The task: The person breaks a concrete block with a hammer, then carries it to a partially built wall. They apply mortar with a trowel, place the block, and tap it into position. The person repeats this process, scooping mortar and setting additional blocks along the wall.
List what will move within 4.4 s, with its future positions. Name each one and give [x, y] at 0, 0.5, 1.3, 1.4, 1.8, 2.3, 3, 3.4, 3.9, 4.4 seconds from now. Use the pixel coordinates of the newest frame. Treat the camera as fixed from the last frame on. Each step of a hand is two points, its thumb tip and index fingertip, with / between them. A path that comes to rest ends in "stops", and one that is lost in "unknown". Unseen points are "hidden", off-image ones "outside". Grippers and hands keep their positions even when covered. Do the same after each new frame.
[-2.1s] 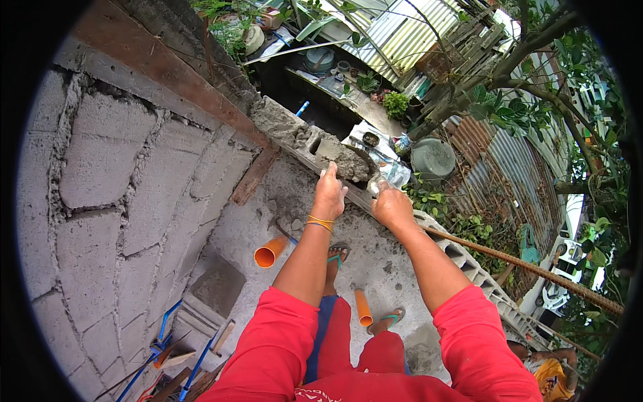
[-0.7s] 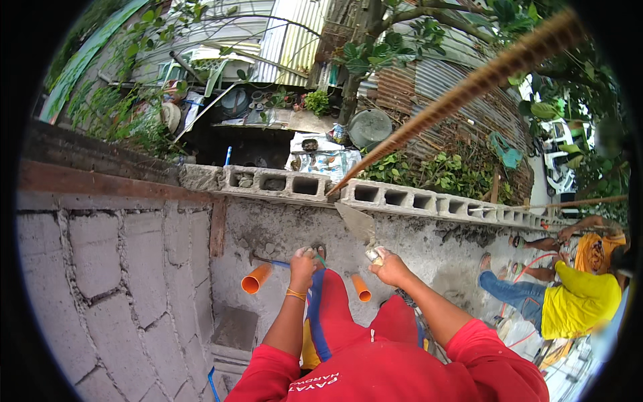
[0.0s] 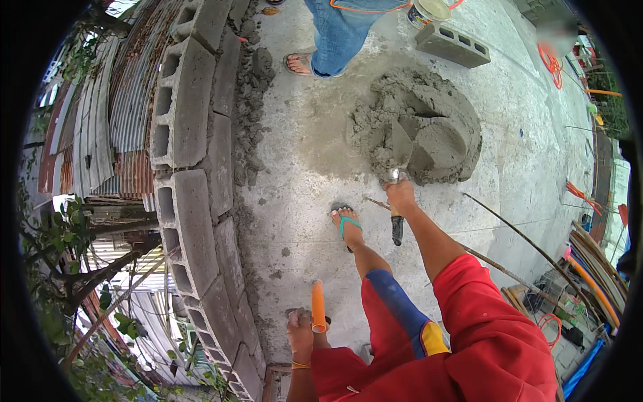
pointed steel trowel with wooden handle: [399, 166] [408, 157] [373, 174] [368, 158] [355, 183] [376, 166] [359, 162] [384, 155] [387, 196] [254, 334]
left hand: [306, 313]/[305, 309] [334, 254]/[332, 247] [317, 220]/[315, 220] [316, 220]/[315, 221] [316, 235]/[309, 234] [320, 230]/[312, 226] [320, 242]/[313, 237] [326, 236]/[321, 230] [284, 295]/[280, 291] [278, 382]/[278, 371]
right hand: [386, 187]/[392, 184] [396, 171]/[404, 169] [362, 164]/[360, 167] [355, 161]/[354, 165] [340, 182]/[341, 183] [359, 164]/[366, 174] [345, 166]/[345, 172] [368, 161]/[372, 161] [387, 220]/[392, 213] [271, 344]/[266, 327]

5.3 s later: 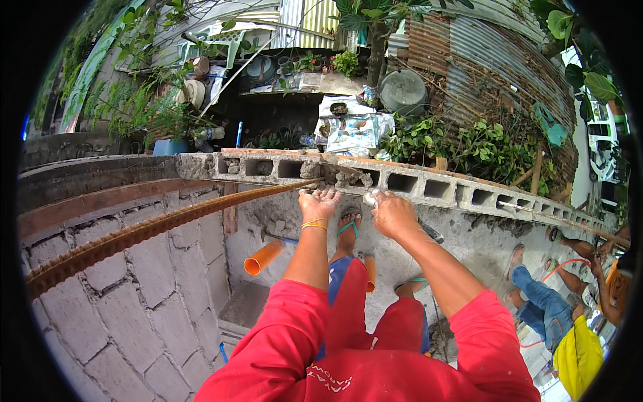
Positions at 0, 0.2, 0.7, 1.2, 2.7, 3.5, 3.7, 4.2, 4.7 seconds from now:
pointed steel trowel with wooden handle: [371, 195] [403, 206] [475, 311] [458, 313] [466, 308] [444, 264] [415, 212] [309, 156] [304, 144]
left hand: [299, 190]/[319, 191] [303, 195]/[320, 198] [403, 250]/[395, 246] [410, 279]/[401, 278] [421, 285]/[413, 284] [308, 234]/[314, 231] [274, 215]/[284, 209] [245, 189]/[257, 182] [246, 192]/[261, 182]
right hand: [377, 211]/[380, 197] [408, 244]/[416, 229] [460, 309]/[463, 307] [453, 311]/[452, 314] [463, 303]/[463, 304] [441, 284]/[444, 278] [417, 236]/[421, 227] [325, 169]/[326, 162] [332, 159]/[328, 141]

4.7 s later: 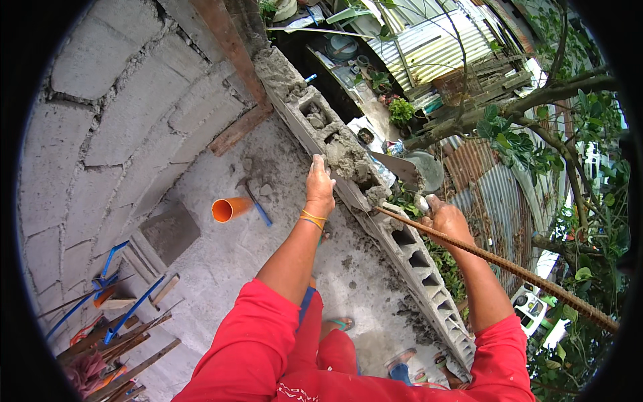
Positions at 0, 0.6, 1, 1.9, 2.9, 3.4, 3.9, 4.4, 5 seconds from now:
pointed steel trowel with wooden handle: [410, 181] [412, 190] [393, 150] [411, 337] [349, 388] [348, 372] [316, 369] [349, 360] [360, 393]
left hand: [314, 155]/[322, 156] [322, 148]/[331, 146] [292, 193]/[300, 197] [392, 302]/[385, 302] [358, 374]/[357, 370] [352, 367]/[349, 363] [354, 370]/[350, 367] [354, 371]/[350, 367] [369, 375]/[366, 370]
right hand: [422, 216]/[428, 200] [430, 219]/[429, 206] [412, 171]/[403, 156] [393, 359]/[399, 353] [344, 386]/[342, 387] [349, 372]/[340, 371] [321, 367]/[313, 364] [348, 357]/[346, 357] [354, 395]/[352, 395]

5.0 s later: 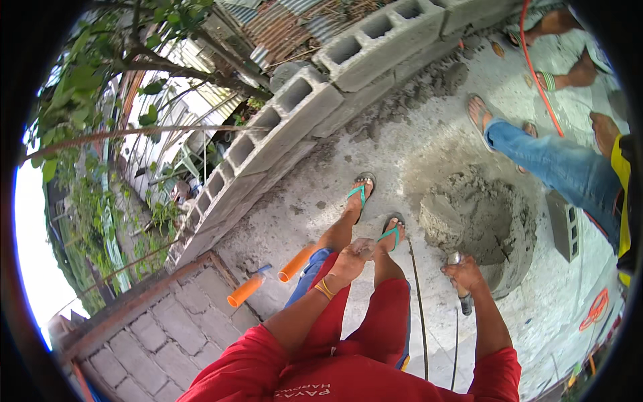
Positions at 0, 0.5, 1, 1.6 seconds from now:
pointed steel trowel with wooden handle: [452, 253] [330, 265] [187, 217] [166, 233]
left hand: [371, 248]/[373, 244] [256, 279]/[266, 271] [206, 267]/[213, 261] [180, 258]/[182, 255]
right hand: [441, 268]/[446, 269] [342, 289]/[346, 277] [196, 229]/[193, 220] [169, 237]/[172, 231]

